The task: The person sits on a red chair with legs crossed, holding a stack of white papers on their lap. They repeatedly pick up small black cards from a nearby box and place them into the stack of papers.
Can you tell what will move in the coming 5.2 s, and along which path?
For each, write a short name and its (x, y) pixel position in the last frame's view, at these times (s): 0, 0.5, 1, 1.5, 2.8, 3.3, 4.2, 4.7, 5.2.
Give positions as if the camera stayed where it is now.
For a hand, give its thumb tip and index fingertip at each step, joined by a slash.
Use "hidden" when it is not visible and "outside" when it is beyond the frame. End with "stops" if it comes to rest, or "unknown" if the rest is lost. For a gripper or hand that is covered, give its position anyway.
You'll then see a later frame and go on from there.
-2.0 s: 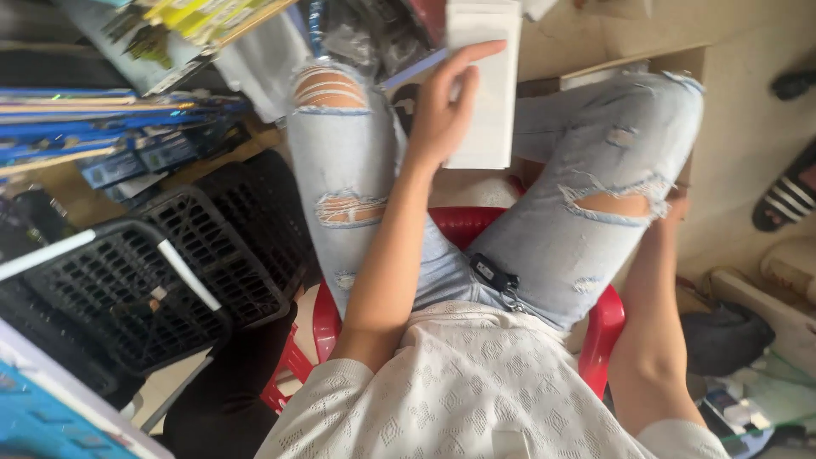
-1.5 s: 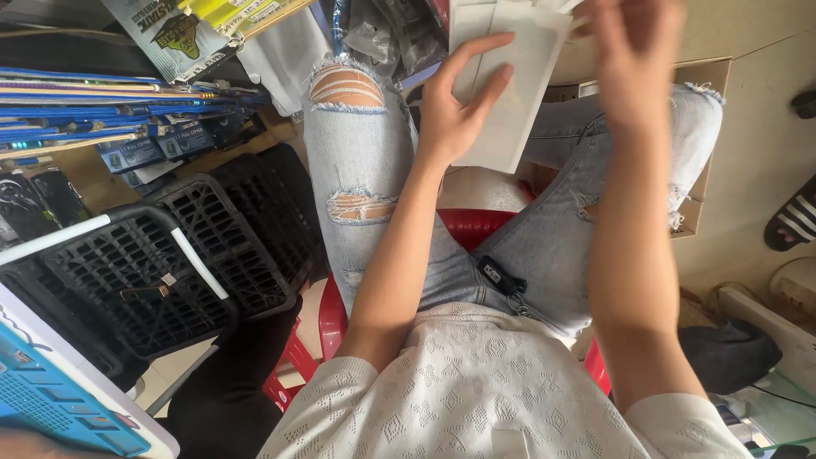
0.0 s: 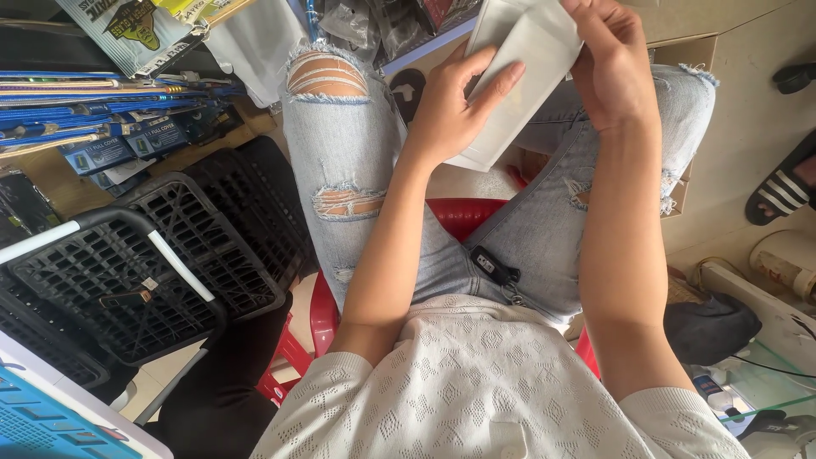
stack of white paper sleeves: (493, 64) (491, 72) (491, 73) (490, 74) (485, 95) stops
single white paper sleeve: (520, 84) (539, 68) (528, 84) (524, 83) (500, 105) stops
black card with gold print: hidden hidden (596, 14) (620, 12) (521, 26) stops
left hand: (518, 67)/(471, 95) (517, 69)/(475, 96) (519, 69)/(477, 96) (507, 66)/(475, 94) (497, 53)/(512, 54) (503, 56)/(483, 90) (496, 52)/(502, 67) (500, 56)/(518, 40) (496, 52)/(514, 36)
right hand: outside/(571, 44) outside/(616, 30) outside/(595, 2) outside (551, 28)/(540, 3) (524, 50)/(516, 3) (517, 67)/(498, 17) (574, 9)/outside (568, 10)/outside

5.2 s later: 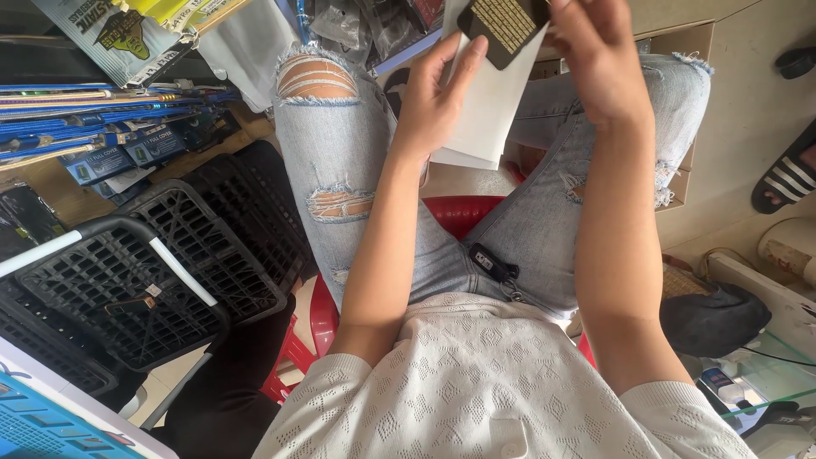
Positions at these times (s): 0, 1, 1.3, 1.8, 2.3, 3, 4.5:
stack of white paper sleeves: (477, 87) (480, 84) (481, 83) (478, 82) (467, 52) (457, 23) (460, 28)
black card with gold print: (507, 19) (515, 15) (516, 10) (518, 15) (519, 38) (545, 5) (526, 23)
left hand: (482, 47)/(500, 30) (486, 49)/(503, 43) (486, 45)/(501, 28) (488, 46)/(494, 60) (483, 42)/(490, 59) (485, 39)/(479, 70) (486, 47)/(469, 82)
right hand: (554, 2)/outside outside (508, 46)/(486, 12) outside (550, 0)/(567, 21) outside/(612, 3) (550, 2)/outside

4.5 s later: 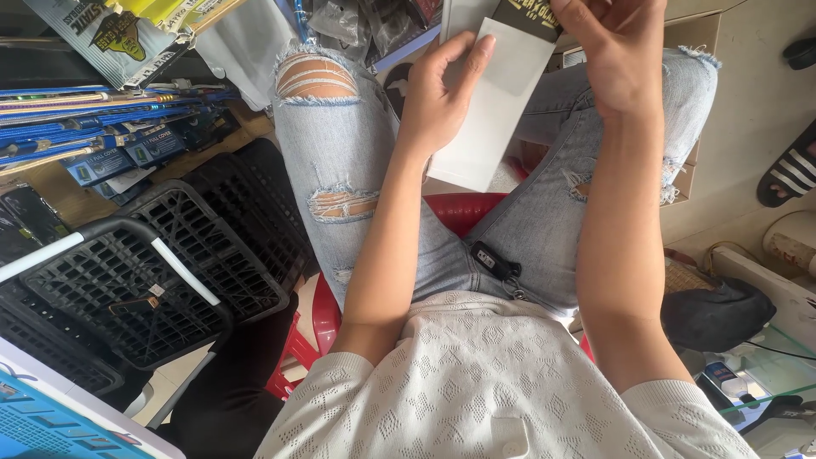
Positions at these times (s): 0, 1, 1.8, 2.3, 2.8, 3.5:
stack of white paper sleeves: (462, 26) (451, 35) (481, 98) (484, 95) (482, 94) (478, 73)
single white paper sleeve: (493, 105) (496, 88) (710, 139) hidden hidden hidden
left hand: (488, 44)/(471, 80) (474, 32)/(472, 69) (470, 36)/(481, 6) (474, 35)/(488, 9) (474, 35)/(486, 8) (479, 43)/(471, 3)
right hand: outside (523, 32)/(535, 23) (728, 147)/(737, 147) (662, 168)/(660, 160) (671, 164)/(667, 153) outside

